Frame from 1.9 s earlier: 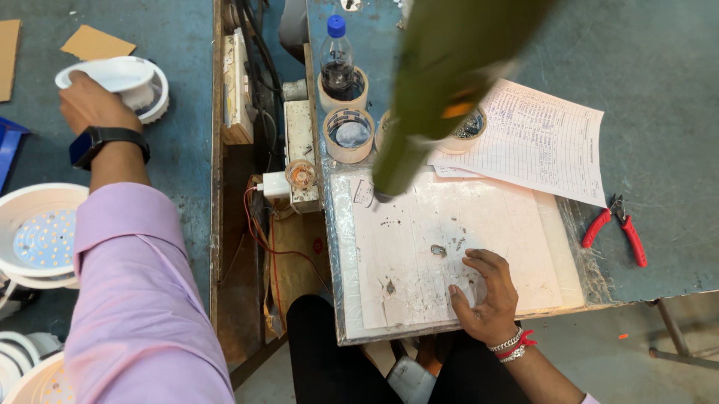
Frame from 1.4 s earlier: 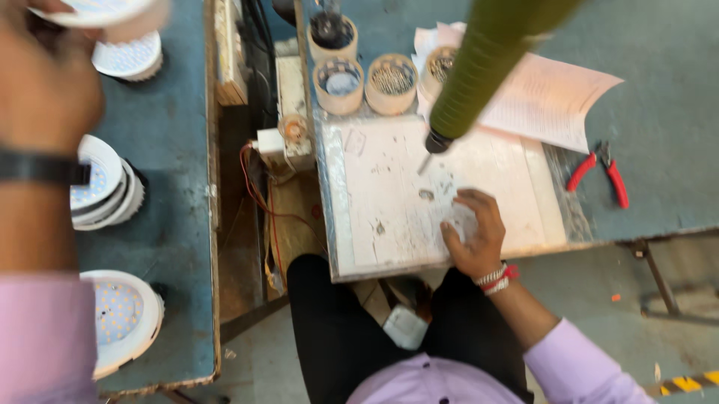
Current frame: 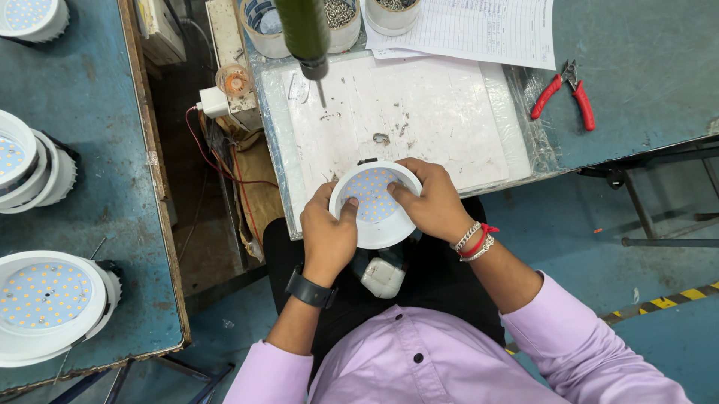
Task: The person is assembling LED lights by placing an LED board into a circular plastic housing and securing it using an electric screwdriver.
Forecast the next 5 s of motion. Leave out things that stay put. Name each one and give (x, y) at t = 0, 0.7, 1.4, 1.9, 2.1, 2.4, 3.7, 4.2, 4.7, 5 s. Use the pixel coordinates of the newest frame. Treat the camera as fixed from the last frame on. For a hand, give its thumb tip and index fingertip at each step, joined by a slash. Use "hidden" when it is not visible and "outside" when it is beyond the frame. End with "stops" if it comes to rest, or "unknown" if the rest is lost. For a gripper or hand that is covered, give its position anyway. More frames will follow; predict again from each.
white round LED light housing: (376, 203) (375, 201) (376, 196) (403, 201) stops
green electric screwdriver: (303, 28) (303, 28) (303, 28) (303, 28) outside outside (546, 17) (529, 22) (571, 6) (549, 36)
left hand: (352, 200)/(347, 190) (350, 198)/(347, 187) (353, 193)/(343, 180) (343, 135)/(343, 124) (377, 131)/(379, 118) (405, 149)/(419, 121) (333, 133)/(341, 121) (370, 165)/(355, 161) (404, 192)/(387, 193) (405, 193)/(390, 192)
right hand: (391, 188)/(387, 175) (387, 188)/(384, 176) (390, 184)/(391, 151) (373, 22)/outside outside outside (554, 90)/(488, 14) (576, 74)/outside (652, 133)/(456, 10) (631, 136)/(452, 37)

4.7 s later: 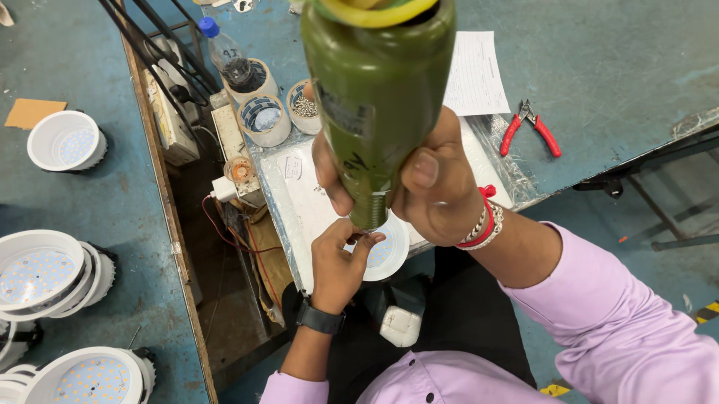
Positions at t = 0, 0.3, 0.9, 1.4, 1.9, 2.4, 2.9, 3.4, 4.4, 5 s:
white round LED light housing: (380, 248) (380, 248) (379, 245) (381, 241) (380, 237) (370, 242) (370, 242) (370, 242) (370, 242) (367, 234)
green electric screwdriver: (376, 107) (372, 122) (372, 136) (378, 133) (404, 154) (460, 90) (437, 130) (383, 129) (392, 151) (417, 185)
left hand: (378, 234)/(363, 238) (379, 235)/(366, 237) (387, 246)/(373, 223) (382, 250)/(372, 219) (383, 249)/(372, 221) (344, 205)/(338, 192) (319, 189)/(315, 191) (380, 248)/(372, 238) (384, 252)/(382, 242) (400, 270)/(387, 235)
right hand: (427, 170)/(329, 113) (426, 173)/(336, 126) (401, 164)/(347, 123) (393, 149)/(351, 112) (415, 170)/(366, 125) (476, 142)/(406, 87) (457, 164)/(395, 120) (424, 179)/(340, 136) (434, 191)/(350, 145) (434, 210)/(379, 159)

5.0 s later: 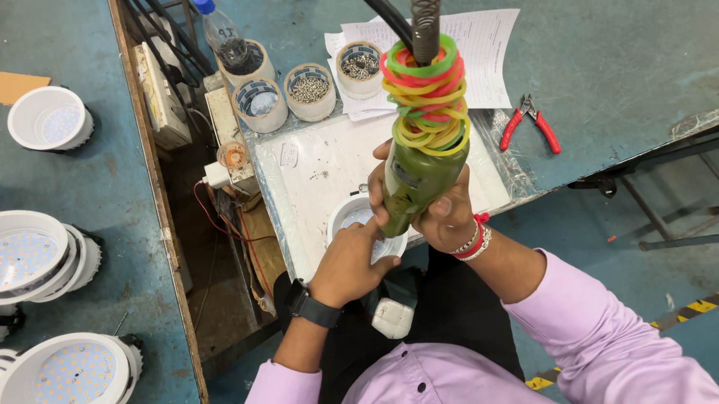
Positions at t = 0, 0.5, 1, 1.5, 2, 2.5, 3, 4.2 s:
white round LED light housing: (365, 228) (363, 227) (361, 226) (369, 235) (369, 235) (369, 235) (369, 235) (369, 246)
green electric screwdriver: (418, 180) (429, 175) (427, 186) (462, 119) (440, 138) (421, 103) (354, 122) (339, 178)
left hand: (396, 265)/(385, 229) (384, 274)/(381, 234) (387, 270)/(379, 228) (322, 177)/(320, 170) (324, 177)/(318, 178) (319, 206)/(324, 200) (366, 248)/(350, 248) (364, 254)/(345, 206)
right hand: (440, 207)/(382, 150) (449, 207)/(391, 151) (452, 208)/(385, 157) (486, 146)/(421, 105) (464, 166)/(408, 122) (455, 145)/(377, 104) (395, 178)/(314, 136) (359, 208)/(325, 195)

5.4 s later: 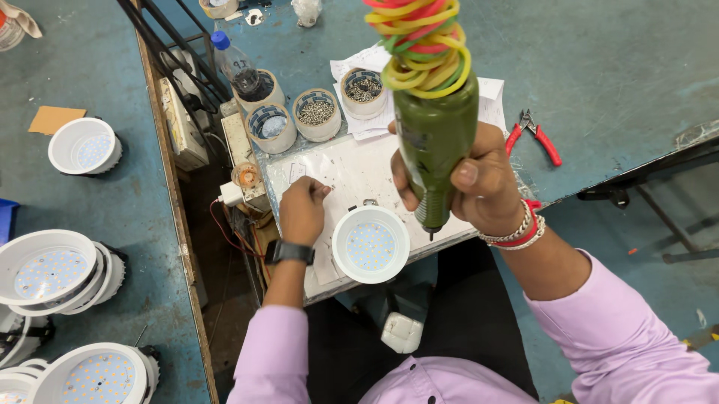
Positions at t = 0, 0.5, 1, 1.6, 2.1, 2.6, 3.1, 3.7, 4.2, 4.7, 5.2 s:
white round LED light housing: (371, 245) (371, 245) (371, 245) (358, 266) (358, 270) (352, 266) (353, 260) (356, 246) (348, 239) stops
green electric screwdriver: (435, 144) (351, 169) (354, 175) (342, 213) (333, 228) (334, 224) (344, 219) (362, 177) (330, 157) (334, 160) (355, 146)
left hand: (327, 189)/(320, 192) (372, 262)/(359, 248) (375, 269)/(361, 254) (388, 295)/(357, 254) (389, 285)/(359, 256) (388, 279)/(335, 234) (341, 253)/(323, 227) (334, 235)/(333, 221) stops
right hand: (461, 172)/(400, 136) (400, 219)/(317, 168) (401, 228)/(309, 173) (364, 243)/(319, 214) (354, 258)/(320, 234) (355, 253)/(328, 234) (364, 248)/(320, 211) (378, 208)/(325, 167) (344, 180)/(302, 149) (345, 184)/(302, 154) (366, 169)/(325, 136)

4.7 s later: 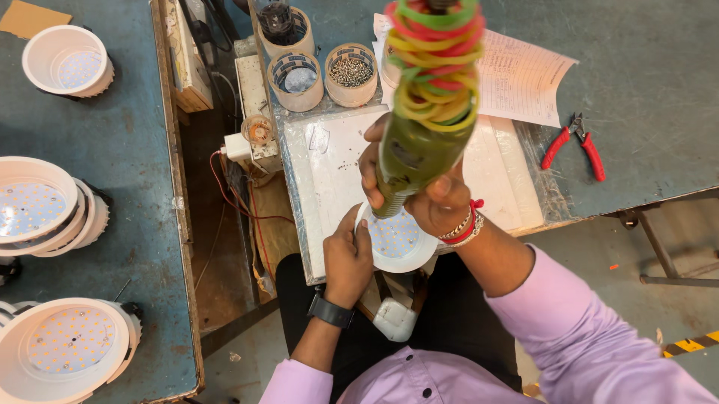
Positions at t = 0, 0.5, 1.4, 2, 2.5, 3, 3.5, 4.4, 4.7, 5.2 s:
white round LED light housing: (397, 235) (394, 231) (394, 231) (394, 232) (394, 232) (396, 232) (404, 237) outside outside outside
green electric screwdriver: (418, 151) (445, 138) (488, 130) (500, 192) (507, 187) (508, 221) (527, 71) (507, 165) (501, 170) (495, 171)
left hand: (364, 221)/(363, 203) (361, 221)/(364, 202) (362, 222)/(367, 203) (362, 225)/(365, 206) (363, 226)/(366, 205) (366, 226)/(365, 207) (378, 236)/(370, 218) outside outside outside
right hand: (437, 187)/(372, 134) (463, 173)/(402, 118) (512, 161)/(447, 114) (526, 230)/(450, 169) (535, 225)/(457, 170) (529, 261)/(459, 196) (565, 138)/(491, 91) (528, 124)/(507, 124) (518, 132)/(501, 126) (511, 132)/(494, 128)

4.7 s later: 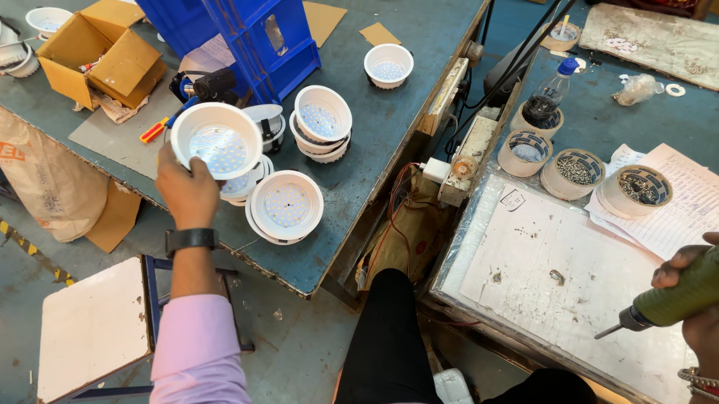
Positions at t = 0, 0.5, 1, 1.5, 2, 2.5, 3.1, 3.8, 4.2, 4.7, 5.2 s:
white round LED light housing: (217, 141) (226, 153) (224, 151) (234, 156) (234, 162) (234, 162) (234, 162) (234, 162) (234, 162) hidden hidden
white round LED light housing: (389, 64) (389, 64) (389, 64) (389, 64) (389, 64) (389, 64) (366, 74) (416, 148) (514, 263) (555, 292) (551, 300)
green electric screwdriver: (676, 301) (669, 296) (660, 290) (661, 289) (678, 263) outside stops
left hand: (194, 156)/(183, 136) (202, 159)/(189, 144) (201, 155)/(188, 140) (211, 154)/(195, 143) (227, 139)/(202, 125) (381, 121)/(369, 102) (382, 102)/(367, 90) (429, 183)/(421, 176) (526, 334)/(529, 298) (526, 291)/(527, 247) (527, 278)/(526, 265)
right hand: outside/(699, 259) (712, 266)/(691, 255) (684, 270)/(681, 252) (712, 268)/(681, 256) outside/(700, 229) (606, 283)/(617, 269) (545, 305)/(563, 292) (563, 292)/(577, 278) (536, 300)/(541, 269) (579, 312)/(577, 278) (561, 297)/(562, 291)

